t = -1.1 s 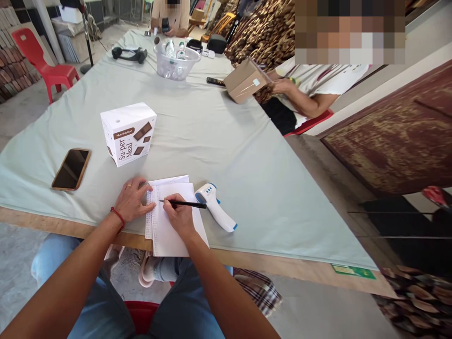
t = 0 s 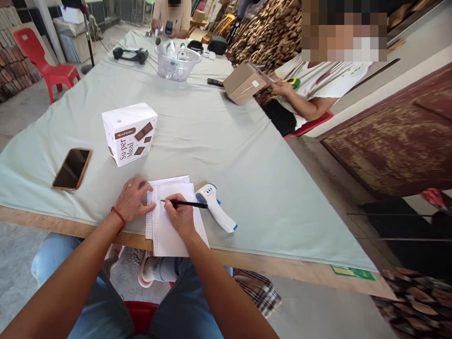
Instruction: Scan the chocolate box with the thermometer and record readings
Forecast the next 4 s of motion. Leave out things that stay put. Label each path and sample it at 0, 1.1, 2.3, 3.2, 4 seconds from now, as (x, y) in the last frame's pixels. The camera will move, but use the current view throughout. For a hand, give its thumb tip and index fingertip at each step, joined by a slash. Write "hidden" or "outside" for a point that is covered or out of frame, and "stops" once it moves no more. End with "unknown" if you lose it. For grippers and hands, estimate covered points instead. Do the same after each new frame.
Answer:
white chocolate box: (131, 135) (131, 135) (126, 131) (131, 172) (131, 170)
black pen: (184, 203) (185, 204) (170, 204) stops
white and blue infrared thermometer: (215, 207) (215, 207) (209, 201) (154, 211) (149, 207)
left hand: (152, 204)/(151, 192) (152, 204)/(152, 192) (129, 152)/(111, 136) (121, 184)/(117, 171) (120, 183)/(119, 176)
right hand: (167, 202)/(166, 202) (168, 202)/(167, 202) (207, 208)/(212, 199) (145, 212)/(147, 220) (140, 207)/(141, 219)

